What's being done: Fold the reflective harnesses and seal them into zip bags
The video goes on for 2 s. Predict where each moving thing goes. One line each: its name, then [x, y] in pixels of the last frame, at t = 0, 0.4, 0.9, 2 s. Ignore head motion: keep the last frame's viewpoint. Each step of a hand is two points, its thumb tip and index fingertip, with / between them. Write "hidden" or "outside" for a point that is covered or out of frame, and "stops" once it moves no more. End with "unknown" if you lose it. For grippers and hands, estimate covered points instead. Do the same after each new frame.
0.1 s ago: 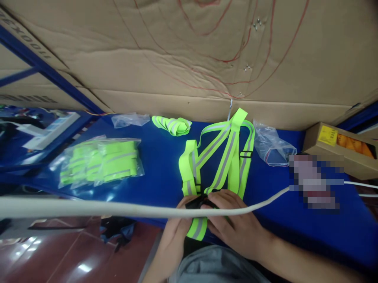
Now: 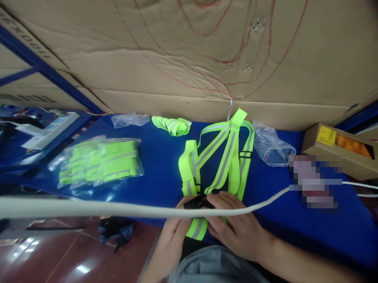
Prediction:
left hand: [188, 211]/[197, 197] [184, 214]/[197, 198] [184, 214]/[195, 198] [187, 223]/[199, 206]
right hand: [212, 221]/[201, 211] [215, 253]/[201, 240] [213, 261]/[200, 244] [216, 245]/[212, 238]

